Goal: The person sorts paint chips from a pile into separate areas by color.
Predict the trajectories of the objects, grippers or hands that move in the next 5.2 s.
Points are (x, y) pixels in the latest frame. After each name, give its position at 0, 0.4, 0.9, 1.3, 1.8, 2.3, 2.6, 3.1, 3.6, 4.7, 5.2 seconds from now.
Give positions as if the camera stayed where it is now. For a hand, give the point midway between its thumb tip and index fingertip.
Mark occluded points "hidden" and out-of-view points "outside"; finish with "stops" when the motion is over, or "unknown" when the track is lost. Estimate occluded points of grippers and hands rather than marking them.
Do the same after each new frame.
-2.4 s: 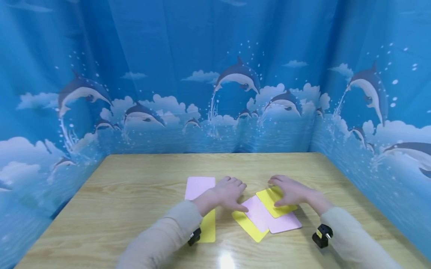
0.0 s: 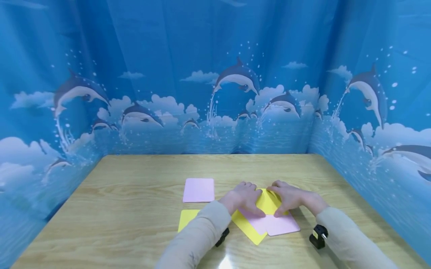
yellow paint chip: (269, 202) (268, 202) (265, 199) (257, 198) (247, 200) (232, 207) (223, 211) (210, 219) (198, 224) stops
left hand: (263, 204) (263, 203) (260, 199) (250, 200) (238, 201) (223, 209) (214, 215) (200, 222) (190, 226) (187, 228) (195, 216)
right hand: (269, 202) (270, 202) (267, 201) (261, 201) (251, 203) (240, 211) (231, 217) (217, 223) (205, 228) (201, 229) (212, 213)

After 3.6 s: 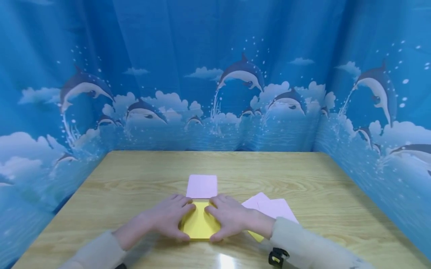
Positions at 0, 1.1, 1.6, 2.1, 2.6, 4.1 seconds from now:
left hand: (193, 222) (190, 225) (198, 213) (212, 206) (229, 201) (271, 225)
right hand: (207, 225) (204, 226) (215, 210) (240, 203) (261, 204) (281, 215)

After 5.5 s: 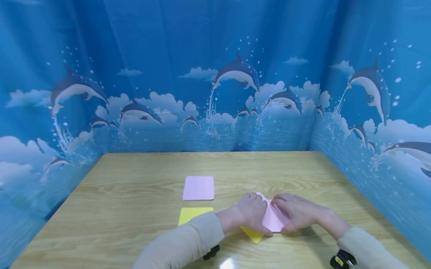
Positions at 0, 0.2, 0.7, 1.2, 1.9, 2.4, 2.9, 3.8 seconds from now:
pink paint chip: (275, 217) (273, 215) (264, 208) (249, 200) (222, 188) (207, 184) (200, 183) (199, 188)
left hand: (267, 221) (265, 219) (255, 213) (240, 204) (215, 192) (202, 186) (195, 186) (193, 189)
right hand: (276, 217) (275, 216) (271, 212) (255, 202) (228, 191) (213, 186) (207, 187) (204, 189)

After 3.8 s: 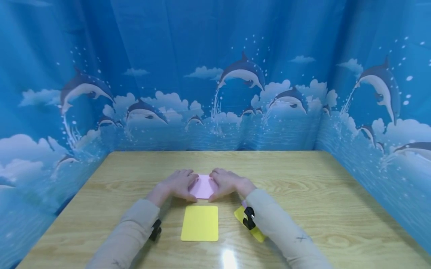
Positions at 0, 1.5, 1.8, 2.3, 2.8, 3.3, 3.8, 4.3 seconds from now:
pink paint chip: (244, 204) (244, 204) (244, 204) (262, 215) (262, 215) (261, 216) (260, 213) (261, 211)
left hand: (197, 187) (228, 194) (236, 200) (247, 210) (251, 216) (256, 216) stops
right hand: (208, 188) (251, 194) (261, 200) (266, 209) (262, 212) (262, 211) (264, 210) (268, 209)

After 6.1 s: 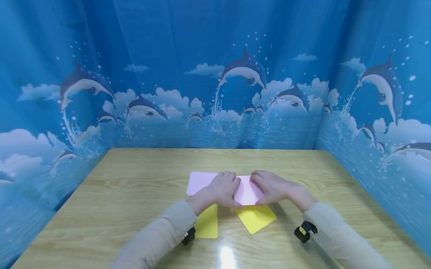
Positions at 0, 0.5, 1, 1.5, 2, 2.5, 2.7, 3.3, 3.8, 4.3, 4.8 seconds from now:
pink paint chip: (248, 191) (232, 189) (220, 186) (209, 183) (203, 183) stops
left hand: (240, 195) (226, 193) (212, 190) (203, 185) (197, 185) (197, 186) (197, 185) (211, 185) (225, 194) (238, 205) (248, 216)
right hand: (252, 192) (239, 190) (228, 189) (216, 185) (210, 185) (208, 187) (209, 185) (229, 183) (246, 195) (256, 211) (259, 213)

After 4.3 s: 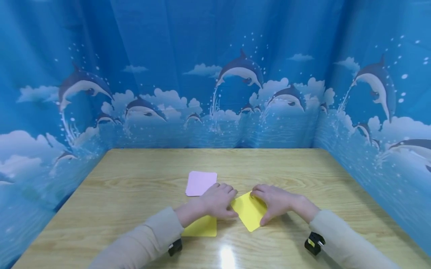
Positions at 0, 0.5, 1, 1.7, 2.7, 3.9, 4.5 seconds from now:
yellow paint chip: (252, 210) (253, 209) (257, 209) (259, 209) (254, 206) (218, 207) (202, 215)
left hand: (236, 204) (247, 214) (251, 218) (251, 216) (250, 212) (207, 214) (194, 219)
right hand: (254, 209) (257, 211) (260, 211) (263, 212) (260, 209) (221, 211) (205, 220)

